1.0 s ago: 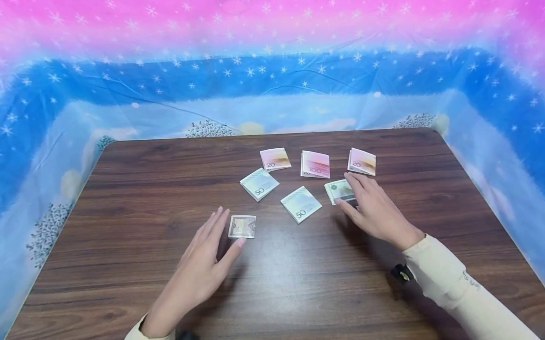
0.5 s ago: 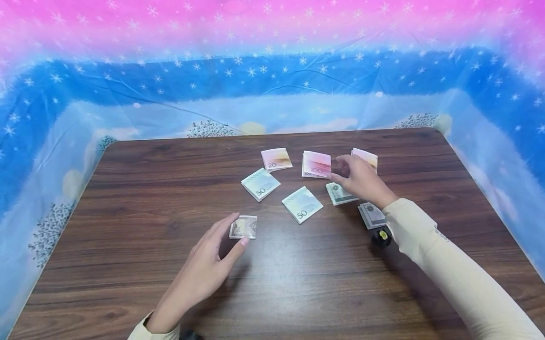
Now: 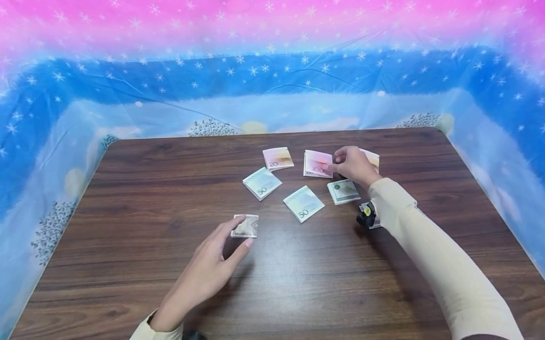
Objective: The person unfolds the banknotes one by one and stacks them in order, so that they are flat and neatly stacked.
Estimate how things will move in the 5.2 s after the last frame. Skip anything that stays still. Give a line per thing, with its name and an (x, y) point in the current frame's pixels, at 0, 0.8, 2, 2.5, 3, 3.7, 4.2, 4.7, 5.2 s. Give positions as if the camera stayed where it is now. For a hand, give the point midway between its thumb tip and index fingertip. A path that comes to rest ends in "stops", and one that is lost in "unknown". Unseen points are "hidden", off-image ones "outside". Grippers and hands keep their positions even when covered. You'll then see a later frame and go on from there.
pink 100 banknote: (318, 164) (317, 166) (318, 162) (315, 165) (307, 185) (294, 220) (292, 225) stops
left hand: (246, 225) (249, 228) (250, 229) (252, 228) (257, 223) (267, 218) (274, 224) (275, 223) (280, 222)
right hand: (323, 163) (318, 164) (323, 155) (321, 157) (314, 175) (303, 207) (301, 211) (299, 217) (292, 223)

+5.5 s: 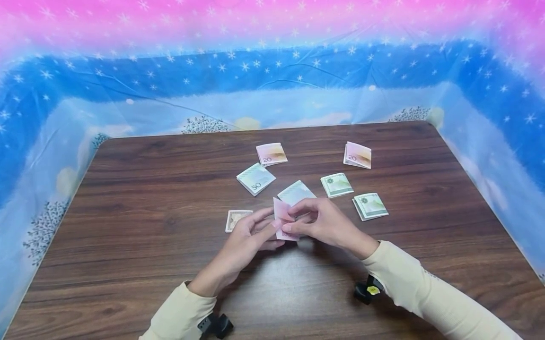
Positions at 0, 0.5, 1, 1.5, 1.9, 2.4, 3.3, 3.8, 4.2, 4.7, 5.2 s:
pink 100 banknote: (284, 219) (283, 218) (283, 219) (285, 219) (285, 220) (285, 222) (292, 226) (294, 227) (294, 230) (297, 238) (298, 241)
left hand: (277, 213) (277, 213) (280, 214) (280, 214) (281, 216) (280, 217) (265, 219) (262, 221) (262, 225) (262, 232) (264, 231)
right hand: (281, 220) (276, 222) (275, 224) (278, 224) (279, 224) (279, 224) (302, 214) (307, 215) (309, 220) (316, 229) (318, 232)

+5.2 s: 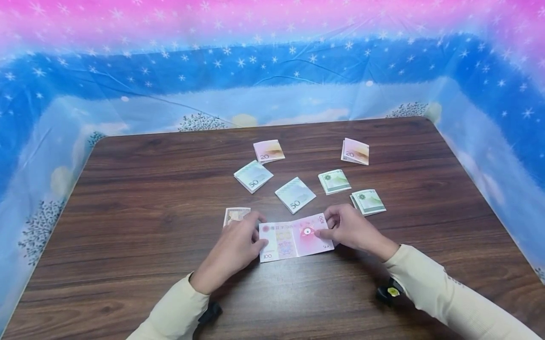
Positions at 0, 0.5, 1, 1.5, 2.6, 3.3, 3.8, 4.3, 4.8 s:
left hand: (261, 229) (260, 228) (260, 229) (263, 229) (265, 231) (265, 232) (266, 232) (265, 227) (262, 216)
right hand: (316, 229) (315, 230) (315, 224) (310, 214) (295, 198) (293, 198) (298, 192) (303, 186) (299, 192)

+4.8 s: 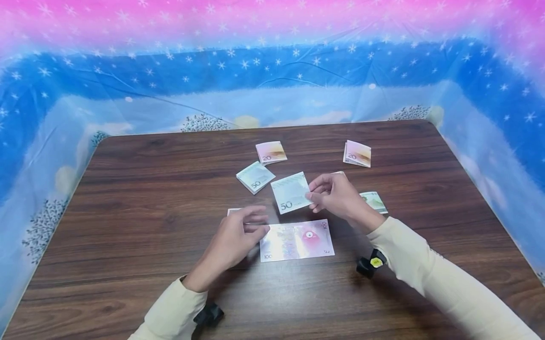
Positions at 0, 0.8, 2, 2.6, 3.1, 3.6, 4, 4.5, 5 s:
green 50 banknote: (291, 193) (282, 209) (282, 211) (286, 213) (286, 216) (290, 215) (292, 214) (294, 215) (293, 219)
left hand: (264, 217) (268, 211) (279, 209) (283, 214) (273, 213) (264, 214) (260, 214) (260, 216) (260, 223)
right hand: (301, 193) (293, 212) (280, 220) (278, 221) (289, 216) (301, 213) (306, 210) (310, 213) (317, 219)

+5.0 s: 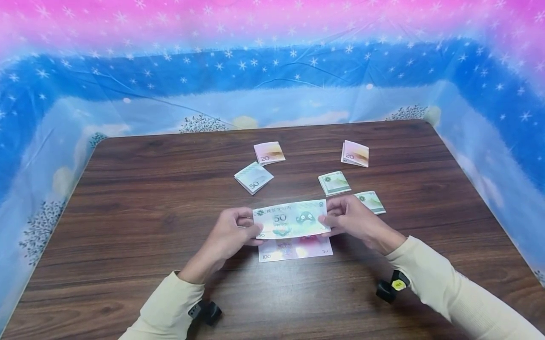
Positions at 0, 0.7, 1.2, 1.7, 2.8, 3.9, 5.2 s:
green 50 banknote: (291, 219) (295, 236) (294, 240) stops
green 50 banknote: (254, 178) (254, 178) (254, 178) (254, 178) (254, 177) (258, 182) (280, 186)
left hand: (258, 223) (260, 234) (259, 235) (258, 233) (251, 195) (259, 203) (265, 196)
right hand: (315, 219) (316, 232) (316, 236) (318, 235) (284, 191) (272, 181) (287, 183)

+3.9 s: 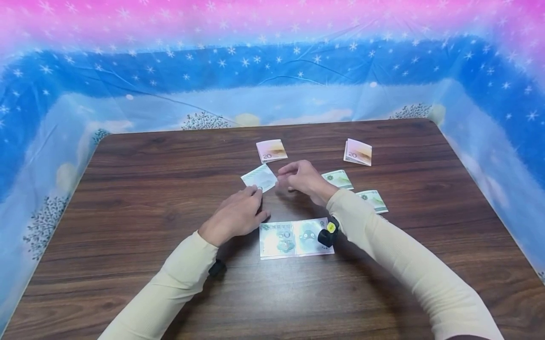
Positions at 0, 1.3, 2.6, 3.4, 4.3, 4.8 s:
green 50 banknote: (260, 179) (282, 184) (285, 198) (284, 199) (289, 203) (295, 206)
left hand: (261, 200) (267, 194) (270, 194) (279, 196) (272, 198) (266, 201)
right hand: (274, 179) (289, 182) (290, 201) (281, 205) (294, 206) (306, 202)

